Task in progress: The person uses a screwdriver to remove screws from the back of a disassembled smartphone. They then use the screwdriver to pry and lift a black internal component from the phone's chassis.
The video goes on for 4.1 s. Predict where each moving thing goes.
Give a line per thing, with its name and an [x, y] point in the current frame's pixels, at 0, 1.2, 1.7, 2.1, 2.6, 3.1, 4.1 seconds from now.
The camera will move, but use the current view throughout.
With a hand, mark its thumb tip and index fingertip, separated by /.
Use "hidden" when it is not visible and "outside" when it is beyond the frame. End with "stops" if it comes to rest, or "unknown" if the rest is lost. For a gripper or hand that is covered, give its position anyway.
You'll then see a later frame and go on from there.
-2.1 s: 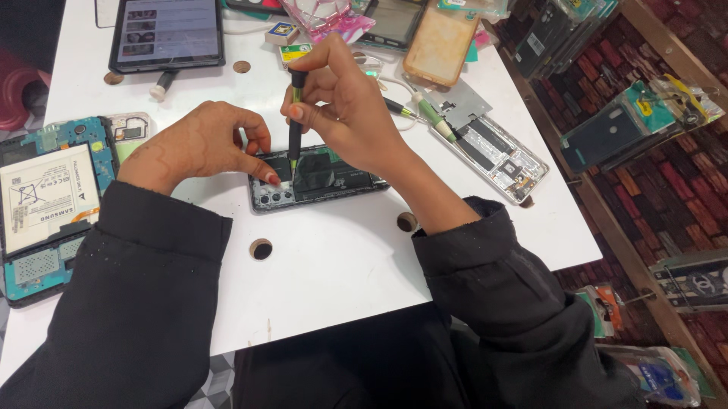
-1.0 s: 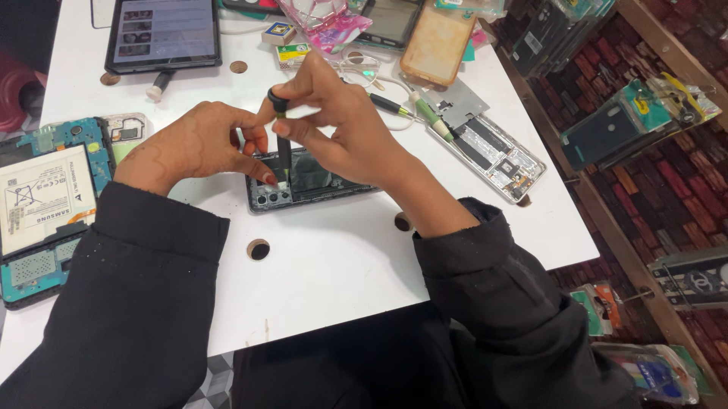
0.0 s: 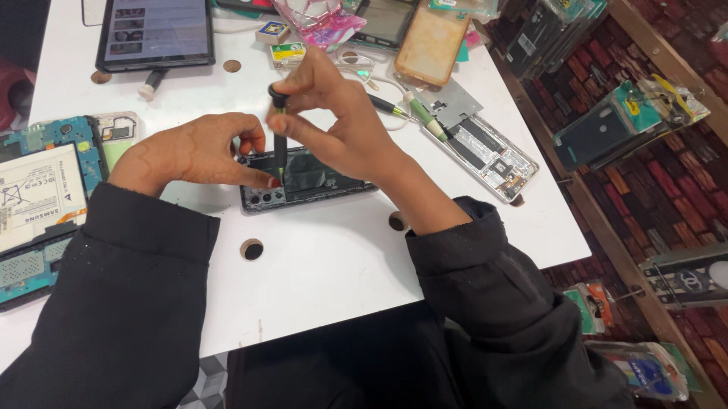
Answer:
black and green precision screwdriver: [280, 132] [291, 110] [302, 87] [295, 98] [295, 101] [283, 68] [319, 91]
left hand: [272, 191]/[252, 155] [154, 142]/[141, 126] [159, 159]/[156, 142] [162, 158]/[159, 144] [164, 155]/[168, 146] [224, 115]/[225, 113] [284, 102]/[291, 98]
right hand: [274, 124]/[288, 91] [275, 92]/[306, 60] [286, 76]/[320, 47] [276, 89]/[308, 56] [272, 91]/[304, 60] [279, 91]/[285, 39] [289, 96]/[298, 79]

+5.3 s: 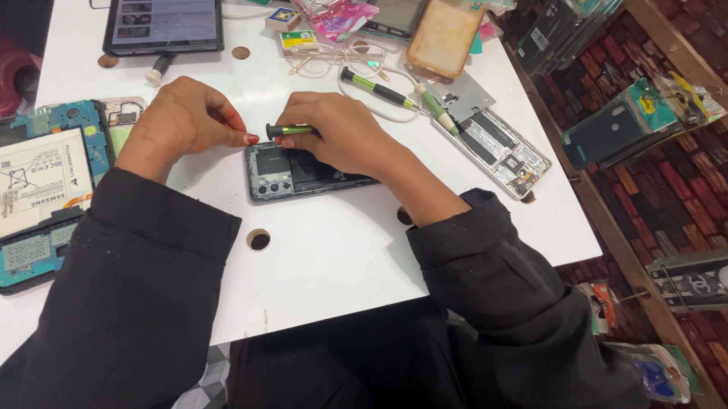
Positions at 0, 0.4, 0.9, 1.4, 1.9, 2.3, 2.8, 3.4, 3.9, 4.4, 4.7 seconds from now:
black and green precision screwdriver: [305, 130] [305, 128] [304, 135] [306, 134] [306, 137] [308, 133] [306, 133] [307, 133] [306, 133] [315, 73] [318, 74]
left hand: [248, 144]/[235, 131] [249, 146]/[236, 131] [247, 146]/[237, 133] [252, 146]/[239, 135] [250, 146]/[239, 134] [250, 146]/[239, 134] [250, 146]/[237, 134] [252, 146]/[238, 135] [251, 147]/[237, 134] [268, 148]/[258, 134] [275, 152]/[266, 138]
right hand: [283, 143]/[280, 135] [285, 139]/[283, 135] [283, 149]/[289, 140] [295, 145]/[290, 140] [296, 148]/[288, 145] [296, 144]/[288, 138] [296, 143]/[288, 139] [295, 143]/[291, 140] [297, 143]/[290, 140] [290, 77]/[292, 38] [307, 59]/[342, 6]

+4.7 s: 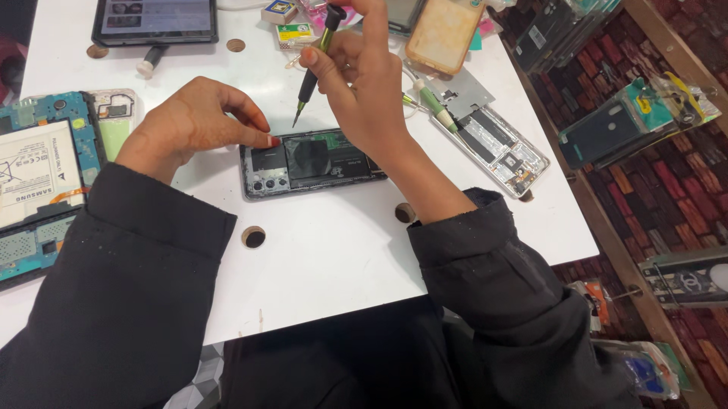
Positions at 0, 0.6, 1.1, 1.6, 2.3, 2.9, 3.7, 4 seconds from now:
black and green precision screwdriver: [315, 66] [308, 73] [301, 76] stops
right hand: [304, 51]/outside [291, 61]/[321, 16] [287, 66]/[314, 15] stops

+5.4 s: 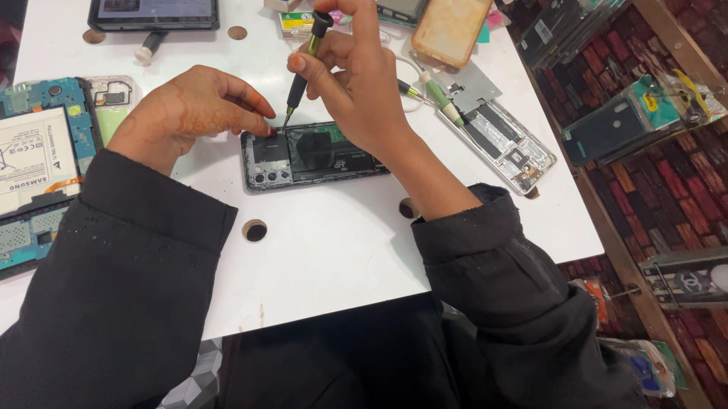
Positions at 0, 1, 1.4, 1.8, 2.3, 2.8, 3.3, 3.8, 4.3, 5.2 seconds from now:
black and green precision screwdriver: [304, 68] [303, 69] [305, 67] [304, 69] [304, 69] [304, 69] [306, 68] [303, 71] [298, 74] [281, 84]
left hand: [265, 135]/[266, 117] [265, 135]/[268, 117] [266, 136]/[269, 118] [266, 135]/[269, 118] [268, 135]/[268, 118] [269, 135]/[268, 119] [267, 134]/[267, 119] [264, 134]/[266, 119] [268, 113]/[263, 101] [289, 112]/[287, 65]
right hand: [292, 58]/[320, 7] [289, 61]/[317, 8] [291, 57]/[320, 6] [291, 60]/[320, 8] [289, 60]/[321, 8] [289, 59]/[321, 8] [294, 57]/[323, 9] [288, 61]/[320, 10] [286, 67]/[308, 23] [279, 85]/[276, 42]

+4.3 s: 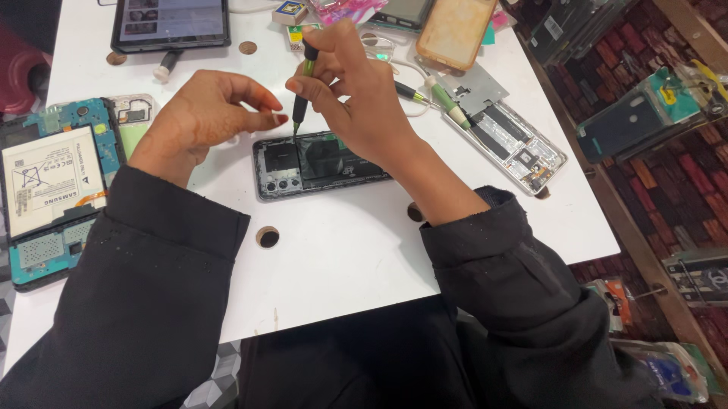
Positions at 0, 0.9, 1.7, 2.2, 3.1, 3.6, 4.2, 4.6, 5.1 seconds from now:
black and green precision screwdriver: [304, 86] [288, 97] [283, 99] [294, 99] [297, 99] [298, 100] [296, 98] [298, 96] [335, 74]
left hand: [278, 124]/[274, 113] [297, 123]/[294, 78] [288, 125]/[294, 57] [289, 119]/[288, 68] [271, 134]/[277, 102] [278, 145]/[285, 121] stops
right hand: [292, 81]/[311, 37] [285, 98]/[281, 58] [274, 90]/[283, 71] [286, 87]/[305, 63] [279, 94]/[305, 66] [281, 102]/[308, 62] [290, 83]/[310, 42] [285, 85]/[310, 51] [314, 54]/[352, 28]

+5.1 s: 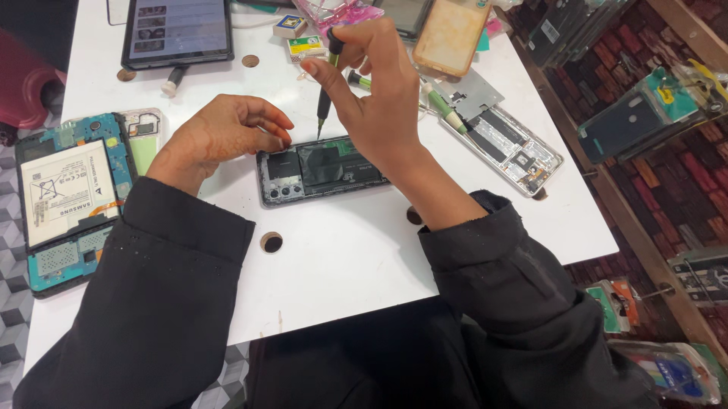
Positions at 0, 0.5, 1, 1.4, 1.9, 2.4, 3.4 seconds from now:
black and green precision screwdriver: [328, 83] [308, 87] [408, 75] [413, 91] [411, 98] [409, 100] [401, 111]
left hand: [277, 150]/[286, 130] [315, 188]/[310, 151] [319, 188]/[309, 144] [354, 203]/[360, 149] [363, 195]/[371, 153] [365, 193]/[371, 154] [304, 123]/[323, 106]
right hand: [306, 65]/[341, 39] [304, 116]/[305, 50] [404, 72]/[436, 36] [394, 138]/[438, 38] [390, 141]/[437, 42] [387, 141]/[435, 43] [391, 143]/[414, 75]

